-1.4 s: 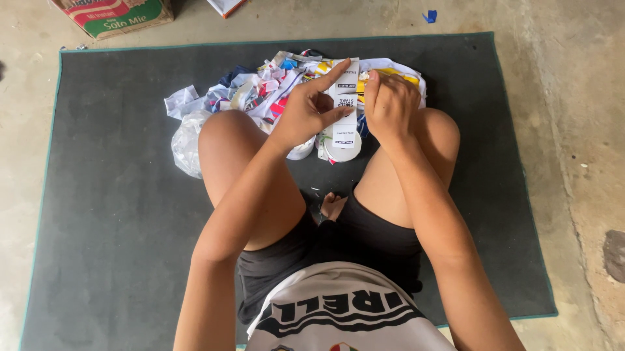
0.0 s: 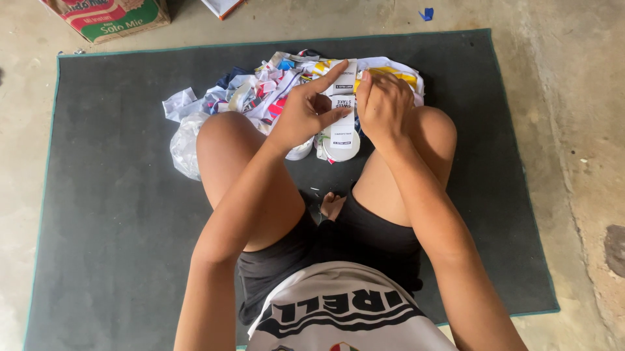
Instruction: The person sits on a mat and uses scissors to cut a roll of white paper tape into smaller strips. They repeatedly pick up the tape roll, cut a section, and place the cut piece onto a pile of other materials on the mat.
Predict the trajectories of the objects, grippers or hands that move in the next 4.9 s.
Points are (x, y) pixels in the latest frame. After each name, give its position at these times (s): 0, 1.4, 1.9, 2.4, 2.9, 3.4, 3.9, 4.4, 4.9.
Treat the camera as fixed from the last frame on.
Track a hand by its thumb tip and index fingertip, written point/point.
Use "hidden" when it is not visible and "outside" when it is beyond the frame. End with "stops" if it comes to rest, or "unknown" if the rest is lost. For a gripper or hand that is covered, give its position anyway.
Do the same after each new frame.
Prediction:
small red and green thread snips: (356, 95) (466, 66) (478, 78) (453, 74) (421, 76) (392, 89) (381, 102) (385, 89) (375, 94)
white printed label tape from a roll: (344, 80) (400, 75) (405, 88) (392, 87) (389, 78) (360, 82) (345, 80) (355, 102) (357, 104)
cut white label piece: (342, 127) (321, 105) (293, 130) hidden hidden hidden hidden hidden hidden
left hand: (349, 114)/(347, 64) (310, 85)/(308, 61) (283, 125)/(268, 114) (314, 110)/(300, 101) (377, 80)/(371, 43) (365, 95)/(351, 39) (352, 83)/(338, 31) (361, 109)/(366, 63) (363, 113)/(370, 69)
right hand: (366, 74)/(364, 87) (441, 54)/(439, 60) (448, 69)/(450, 69) (426, 65)/(430, 73) (396, 72)/(400, 78) (364, 95)/(373, 101) (358, 109)/(365, 107) (405, 65)/(391, 92) (393, 71)/(386, 101)

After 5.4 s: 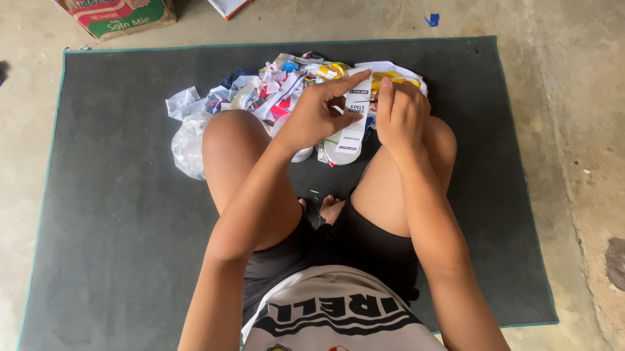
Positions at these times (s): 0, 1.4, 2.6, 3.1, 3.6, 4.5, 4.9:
white printed label tape from a roll: (355, 107) (355, 107) (356, 104) (356, 97) (357, 91) stops

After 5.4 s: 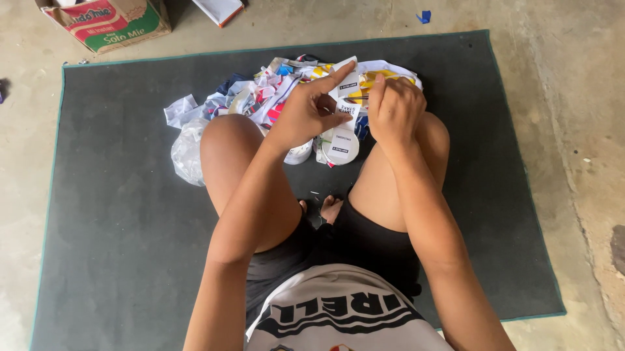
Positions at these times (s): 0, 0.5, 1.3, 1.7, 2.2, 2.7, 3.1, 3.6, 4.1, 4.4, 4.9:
small red and green thread snips: (361, 98) (359, 99) (387, 80) (406, 77) (432, 89) (436, 116) (457, 112) (403, 94) (377, 96) (370, 102) (374, 102)
white printed label tape from a roll: (346, 84) (347, 85) (351, 91) (363, 87) (371, 95) (371, 103) (381, 107) (361, 96) (343, 85) (337, 94) (329, 83)
cut white label piece: (343, 135) (343, 136) (344, 141) (338, 132) (316, 107) (288, 137) hidden hidden hidden hidden hidden
left hand: (351, 118)/(354, 64) (353, 122)/(356, 65) (353, 127)/(359, 69) (342, 117)/(345, 67) (314, 94)/(309, 78) (281, 134)/(272, 127) (295, 118)/(283, 108) (351, 99)/(351, 53) (337, 85)/(327, 47) (333, 82)/(324, 50) (314, 70)/(312, 42)
right hand: (381, 76)/(380, 90) (376, 76)/(374, 90) (361, 86)/(364, 91) (379, 78)/(375, 75) (402, 83)/(401, 81) (407, 109)/(406, 102) (426, 107)/(423, 101) (374, 94)/(376, 91) (351, 99)/(354, 100) (344, 105)/(348, 107) (347, 105)/(356, 114)

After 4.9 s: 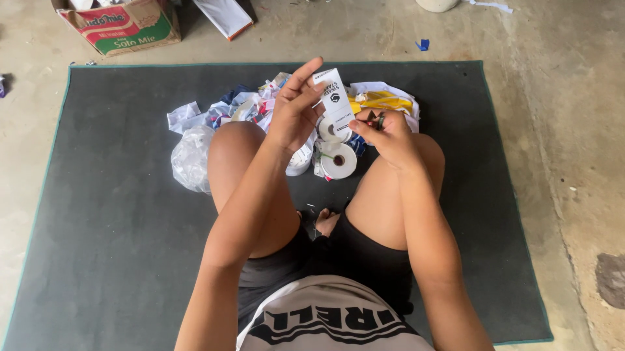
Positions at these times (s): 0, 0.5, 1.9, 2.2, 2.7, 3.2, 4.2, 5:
small red and green thread snips: (376, 121) (367, 132) (371, 118) stops
white printed label tape from a roll: (335, 100) (332, 108) (353, 123) (353, 124) (354, 123) (356, 118) (360, 105) (362, 104)
left hand: (322, 87)/(321, 62) (330, 96)/(325, 70) (355, 131)/(364, 98) stops
right hand: (350, 122)/(358, 130) (343, 135)/(346, 137) (390, 100)/(380, 121) stops

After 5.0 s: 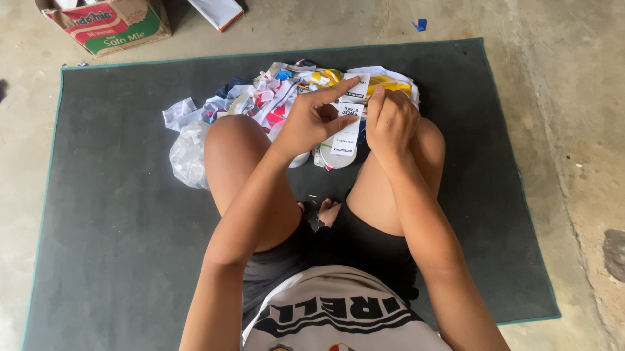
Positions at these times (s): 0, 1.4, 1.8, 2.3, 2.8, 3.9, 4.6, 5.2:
small red and green thread snips: (364, 103) hidden (390, 92) (396, 86) (402, 77) (425, 108) (402, 105) (365, 104)
white printed label tape from a roll: (354, 90) (355, 90) (348, 82) (361, 95) (364, 93) (378, 107) (365, 105) (337, 102)
cut white label piece: (346, 133) (345, 134) (340, 130) (342, 139) (300, 138) (287, 138) hidden hidden
left hand: (353, 121)/(358, 84) (354, 122)/(359, 83) (347, 118)/(349, 77) (353, 131)/(354, 78) (303, 123)/(300, 106) (279, 132)/(276, 129) (302, 113)/(298, 104) (334, 102)/(328, 73)
right hand: (382, 86)/(377, 107) (378, 84)/(374, 107) (413, 72)/(373, 104) (368, 90)/(373, 87) (372, 76)/(384, 85) (394, 103)/(397, 103) (372, 101)/(374, 101) (336, 110)/(344, 114)

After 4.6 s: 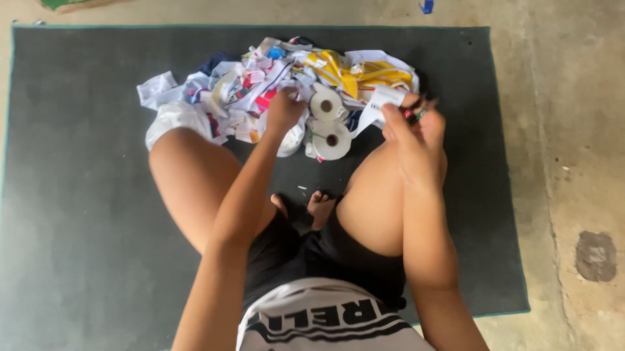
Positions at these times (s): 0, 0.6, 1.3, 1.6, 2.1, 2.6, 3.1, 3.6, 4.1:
small red and green thread snips: (420, 111) (381, 109) (370, 130) (377, 112) stops
white printed label tape from a roll: (378, 107) (349, 105) (337, 109) (335, 117) (350, 130) stops
left hand: (300, 100)/(295, 88) (346, 106)/(342, 71) (346, 118)/(336, 71) (342, 122)/(336, 72) (354, 139)/(363, 96) (355, 141)/(367, 99) (354, 142)/(365, 98) stops
right hand: (387, 104)/(388, 104) (347, 113)/(355, 118) (342, 138)/(354, 142) (374, 110)/(358, 117) (396, 92)/(381, 116) (392, 93)/(377, 115) (394, 95)/(380, 116) stops

